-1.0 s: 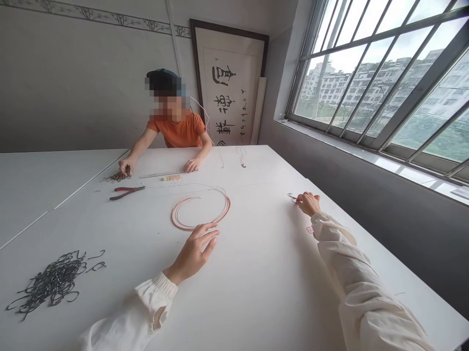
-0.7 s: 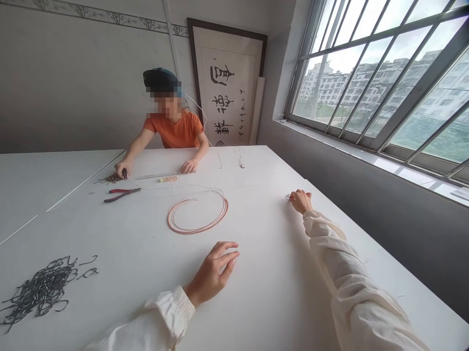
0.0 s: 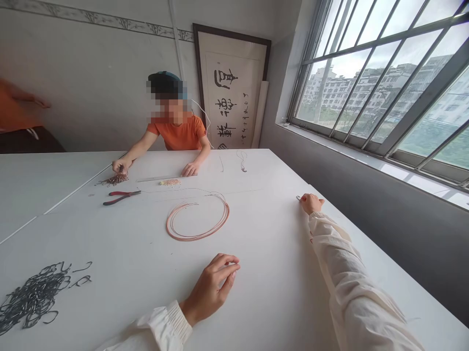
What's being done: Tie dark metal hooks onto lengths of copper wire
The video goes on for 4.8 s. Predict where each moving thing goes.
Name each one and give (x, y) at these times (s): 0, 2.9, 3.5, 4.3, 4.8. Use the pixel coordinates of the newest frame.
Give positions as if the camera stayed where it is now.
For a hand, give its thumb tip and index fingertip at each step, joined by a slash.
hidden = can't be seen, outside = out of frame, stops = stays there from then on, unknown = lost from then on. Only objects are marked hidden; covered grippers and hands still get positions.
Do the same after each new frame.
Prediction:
pile of dark metal hooks: (34, 296) (122, 325) (185, 309) (205, 300) (206, 282)
left hand: (232, 275)/(244, 271) (135, 297)/(148, 278) (164, 275)/(179, 259) (201, 330)/(208, 290) (195, 313)/(202, 286)

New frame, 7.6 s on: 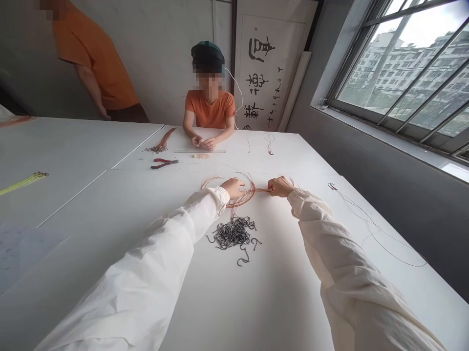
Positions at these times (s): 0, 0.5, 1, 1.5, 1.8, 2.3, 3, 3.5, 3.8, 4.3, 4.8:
loose bundle of copper wires: (262, 190) (268, 192) (265, 182) (246, 175) (232, 176) (226, 202) (227, 206) hidden hidden hidden hidden
left hand: (248, 190)/(246, 184) (268, 194)/(267, 190) (264, 183)/(262, 182) (236, 174)/(233, 180) (211, 174)/(211, 180) (209, 195)/(206, 200) (202, 197)/(205, 203) (216, 201)/(215, 198) (216, 200)/(216, 196) (232, 209)/(233, 205) (230, 208)/(232, 203)
right hand: (267, 191)/(268, 188) (268, 192)/(268, 191) (274, 190)/(270, 192) (271, 181)/(269, 187) (266, 180)/(263, 187) (244, 190)/(245, 195) (249, 188)/(243, 195) (237, 200)/(236, 198) (244, 192)/(243, 189) (250, 190)/(251, 187) (256, 191)/(256, 189)

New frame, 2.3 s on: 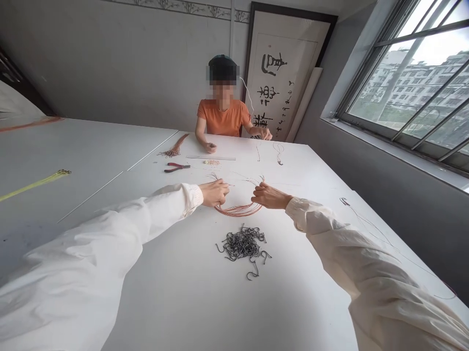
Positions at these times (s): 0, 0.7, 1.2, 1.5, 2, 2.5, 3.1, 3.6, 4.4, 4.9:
pile of dark metal hooks: (243, 244) (243, 244) (243, 244) (243, 244) (243, 244) (243, 244) (249, 243) (257, 243) (251, 249) (246, 247)
left hand: (221, 201)/(218, 206) (214, 203)/(216, 209) (226, 208)/(226, 205) (227, 207)/(227, 203) (243, 217)/(244, 213) (242, 216)/(243, 211) (236, 251)/(242, 242) (264, 269)/(267, 240) (247, 258)/(250, 240) (241, 253)/(246, 242)
right hand: (256, 199)/(257, 203) (261, 197)/(254, 203) (248, 209)/(247, 206) (255, 201)/(254, 197) (261, 198)/(261, 195) (267, 200)/(267, 198) (267, 259)/(267, 252) (272, 232)/(270, 233) (263, 235)/(262, 232) (255, 181)/(258, 179)

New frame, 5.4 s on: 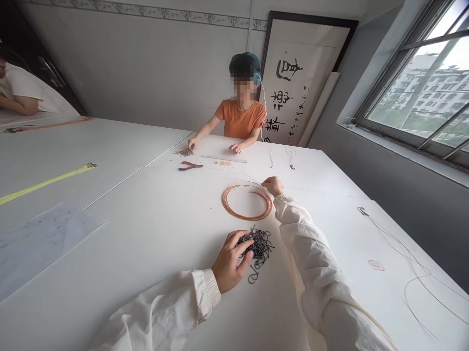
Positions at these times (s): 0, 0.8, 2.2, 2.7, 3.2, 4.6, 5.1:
single length of copper wire: (258, 182) (271, 183) hidden (396, 273) (174, 254) (172, 272) (172, 274)
single dark metal hook: hidden hidden hidden hidden hidden (260, 271) (252, 283)
left hand: (251, 253)/(257, 243) (250, 250)/(255, 239) (251, 217)/(251, 208) outside unknown
right hand: (263, 178)/(266, 177) (273, 164)/(272, 164) unknown

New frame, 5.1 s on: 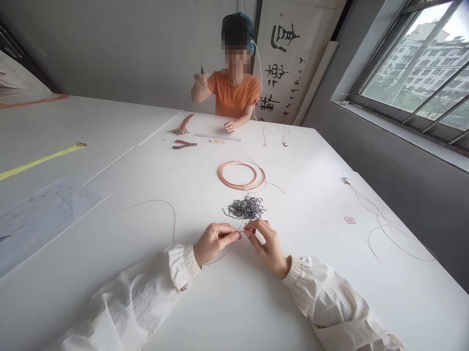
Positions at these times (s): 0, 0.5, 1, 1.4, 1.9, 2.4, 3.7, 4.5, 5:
single length of copper wire: (174, 226) (175, 227) (175, 228) (174, 229) (175, 229) (175, 229) (176, 229) (174, 228) (207, 222)
single dark metal hook: (243, 231) (243, 234) (241, 235) (242, 238) (241, 236) (241, 240) (239, 248) (238, 236) (277, 309)
left hand: (242, 235)/(240, 245) (243, 239)/(244, 244) (242, 242)/(244, 243) (242, 237)/(241, 247) (241, 236)/(240, 246) (242, 239)/(241, 249) (243, 246)/(240, 253) (240, 231)/(241, 241) (283, 290)/(279, 313)
right hand: (248, 233)/(245, 233) (254, 223)/(252, 227) (250, 232)/(247, 236) (249, 235)/(246, 237) (247, 236)/(243, 233) (247, 236)/(245, 242) (245, 243)/(243, 247) (256, 225)/(248, 225) (243, 224)/(231, 230)

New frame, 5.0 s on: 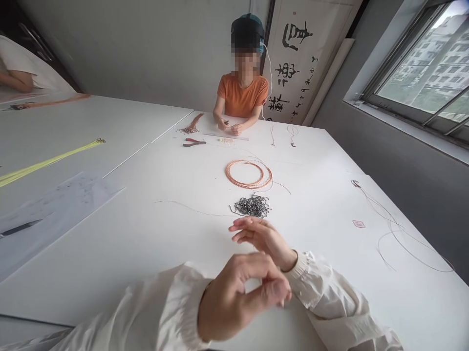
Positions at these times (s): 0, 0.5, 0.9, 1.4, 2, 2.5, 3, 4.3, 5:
single length of copper wire: (216, 215) (269, 228) (244, 270) (234, 290) (252, 246) (253, 254) stops
single dark metal hook: (282, 300) (254, 246) (238, 216) (250, 238) (249, 251) (249, 254) (248, 265) (250, 271) (249, 277)
right hand: (250, 220)/(238, 225) (281, 187)/(279, 180) (249, 244)/(255, 195) (254, 253)/(251, 248) (261, 241)/(260, 244) (260, 250)/(254, 251) (262, 262)/(255, 261) (263, 265)/(257, 269) (263, 271)/(256, 275)

